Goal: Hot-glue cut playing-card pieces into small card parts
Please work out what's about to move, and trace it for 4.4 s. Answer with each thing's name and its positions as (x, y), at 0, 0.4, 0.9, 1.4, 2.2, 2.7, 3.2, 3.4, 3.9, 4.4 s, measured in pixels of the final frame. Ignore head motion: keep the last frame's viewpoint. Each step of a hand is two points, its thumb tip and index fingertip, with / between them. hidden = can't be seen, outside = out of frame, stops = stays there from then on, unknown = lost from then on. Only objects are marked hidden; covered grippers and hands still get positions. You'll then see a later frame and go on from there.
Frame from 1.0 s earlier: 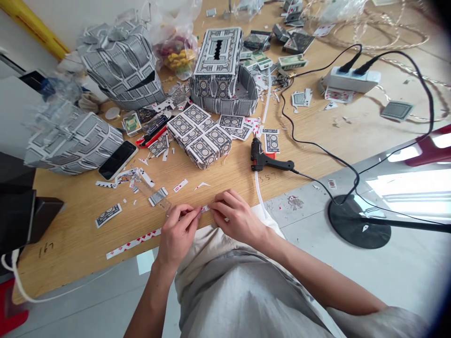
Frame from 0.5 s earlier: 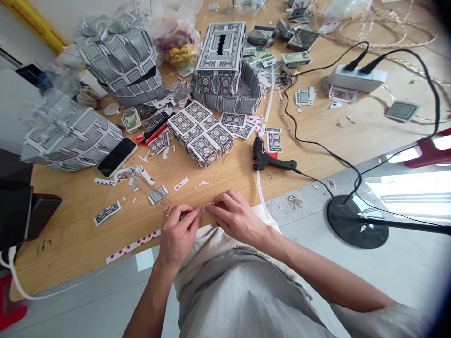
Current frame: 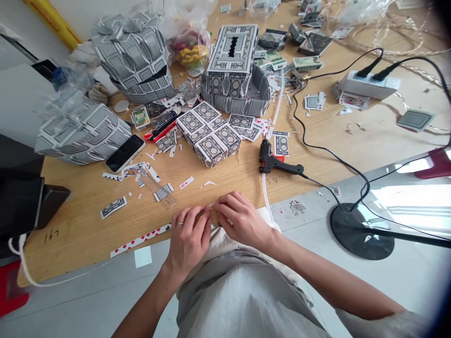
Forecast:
long strip of glued playing-card pieces: (175, 225) (175, 225) (175, 226) (180, 221) (175, 221) (176, 225) (178, 234) (170, 238) (183, 223) (190, 204)
left hand: (207, 220)/(211, 210) (207, 218)/(211, 208) (206, 218)/(211, 209) (176, 228)/(181, 220) (170, 223)/(174, 222) (170, 229)/(175, 225) (173, 239)/(174, 235) (162, 244)/(164, 236) (178, 227)/(180, 222) (181, 208)/(182, 203)
right hand: (218, 212)/(211, 212) (218, 211)/(213, 212) (219, 211)/(212, 212) (220, 218)/(207, 216) (205, 231)/(191, 220) (190, 221)/(190, 219) (210, 213)/(209, 204) (211, 213)/(209, 208) (225, 205)/(228, 208) (285, 122)/(279, 119)

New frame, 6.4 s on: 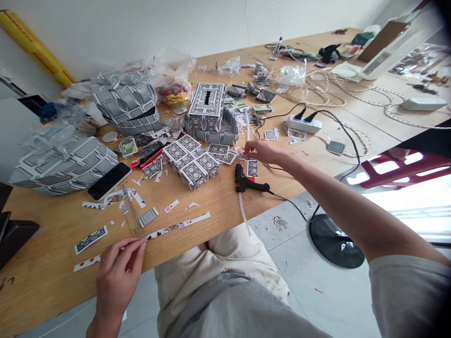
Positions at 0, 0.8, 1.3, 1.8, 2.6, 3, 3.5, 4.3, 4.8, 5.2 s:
short card strip with red pips: (242, 154) (212, 217) (225, 208) (229, 206) (218, 206) (219, 206) (219, 207) stops
black hot glue gun: (245, 182) (245, 182) (248, 181) (209, 211) (189, 227) (189, 225) (189, 226) (200, 227) (253, 196) (262, 176)
left hand: (145, 243)/(148, 238) (211, 218)/(219, 218) (221, 211)/(220, 201) unknown
right hand: (243, 156)/(245, 155) (223, 225)/(227, 222) (257, 184)/(251, 176) (223, 225)/(224, 217) (219, 225)/(215, 211) (220, 226)/(214, 212) (220, 225)/(215, 212) (227, 241)/(226, 224) (260, 207)/(258, 199) (279, 178)/(268, 175)

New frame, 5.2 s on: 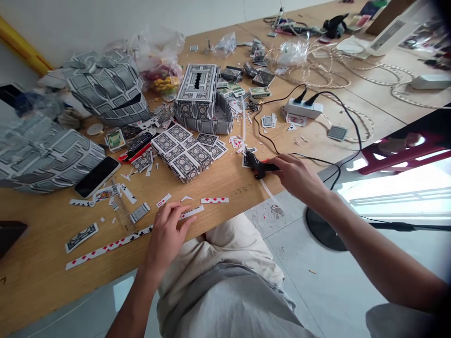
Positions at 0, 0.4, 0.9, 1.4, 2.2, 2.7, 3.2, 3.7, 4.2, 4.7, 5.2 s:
long strip of glued playing-card pieces: (138, 235) (140, 234) (140, 231) (141, 229) (143, 231) (146, 230) (149, 227) (149, 228) (148, 229) (147, 231) (144, 238)
short card strip with red pips: (215, 200) (215, 200) (214, 200) (214, 201) (215, 201) (214, 201) (213, 202) (213, 203) (213, 204) (208, 208) hidden
left hand: (192, 215)/(191, 208) (191, 213)/(190, 211) (188, 214)/(192, 207) (191, 213)/(195, 208) (199, 215)/(203, 207) (201, 215)/(204, 211) (199, 215)/(205, 208) (199, 214)/(205, 211) (197, 214)/(203, 206) (196, 213)/(200, 210) (188, 222)/(185, 215)
right hand: (275, 167)/(263, 165) (238, 197)/(225, 190) (213, 221)/(207, 206) (213, 223)/(207, 208) (213, 223)/(203, 210) (214, 223)/(204, 211) (213, 223)/(205, 211) (213, 223)/(205, 210) (217, 222)/(206, 211) (215, 211)/(207, 201) (211, 202)/(215, 201)

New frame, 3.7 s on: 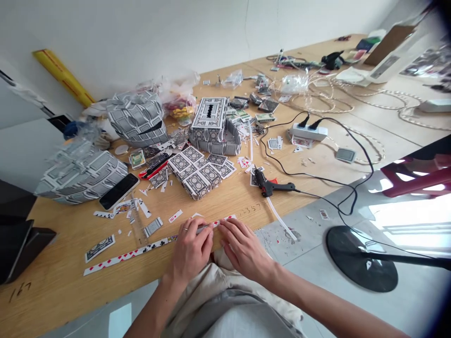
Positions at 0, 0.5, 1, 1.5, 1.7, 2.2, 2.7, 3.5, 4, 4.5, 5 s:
long strip of glued playing-card pieces: (161, 242) (158, 245) (158, 246) (154, 252) (180, 234) (159, 215) (173, 142) (195, 175) (197, 176) (171, 150) (139, 139)
left hand: (209, 231)/(214, 228) (207, 231)/(212, 223) (206, 230)/(210, 227) (198, 238)/(196, 231) (162, 242)/(165, 238) (132, 225)/(138, 227) (99, 141)/(126, 153) (183, 181)/(175, 187) (186, 178)/(179, 184) (147, 150)/(143, 153) (138, 142)/(130, 143)
right hand: (223, 241)/(215, 227) (226, 241)/(216, 228) (224, 229)/(217, 219) (221, 219)/(225, 219) (227, 200)/(227, 202) (208, 136)/(209, 143) (142, 43)/(150, 82) (136, 93)/(130, 117) (139, 108)/(127, 121) (123, 112)/(144, 127) (132, 133)/(147, 137)

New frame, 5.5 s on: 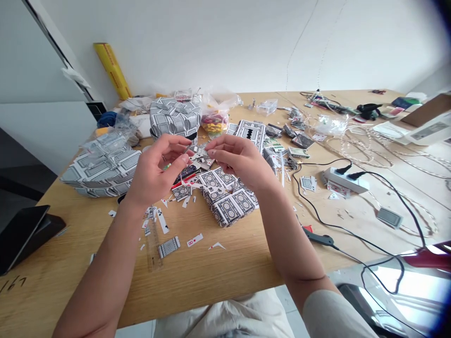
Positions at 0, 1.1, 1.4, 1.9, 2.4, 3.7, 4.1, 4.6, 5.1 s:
long strip of glued playing-card pieces: (198, 153) (184, 168) (176, 168) (180, 163) (179, 155) (187, 149) (192, 170) (197, 181) (197, 181)
left hand: (192, 158)/(191, 145) (189, 148)/(185, 134) (177, 139)/(170, 129) (179, 139)/(177, 139) (182, 142)/(177, 151) (188, 156)/(186, 154) (187, 155)/(194, 154) (189, 156)/(196, 159) (186, 155)/(192, 151)
right hand: (205, 153)/(207, 152) (188, 177)/(185, 174) (178, 187)/(175, 184) (177, 180)/(186, 179) (177, 181)/(188, 179) (182, 165)/(192, 172) (185, 162)/(192, 168) (186, 154)/(196, 169) (183, 166)/(192, 170)

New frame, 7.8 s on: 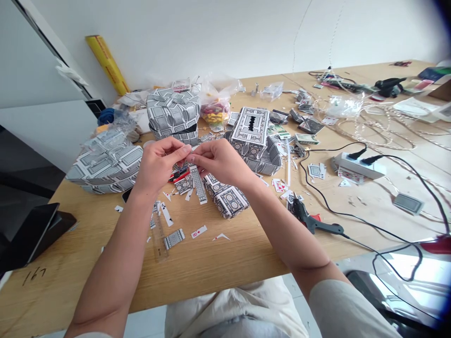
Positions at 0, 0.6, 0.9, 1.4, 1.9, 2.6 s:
long strip of glued playing-card pieces: (197, 177) (193, 173) (190, 170) (185, 162) (189, 196) (201, 212)
left hand: (191, 148)/(188, 155) (185, 143)/(184, 154) (182, 138)/(178, 147) (174, 162)/(172, 165) (186, 202)/(187, 201) (199, 207)/(197, 215)
right hand: (179, 159)/(190, 168) (178, 173)/(196, 172) (179, 177)/(191, 172) (197, 159)/(200, 163) (199, 198)/(194, 201) (202, 220)/(197, 208)

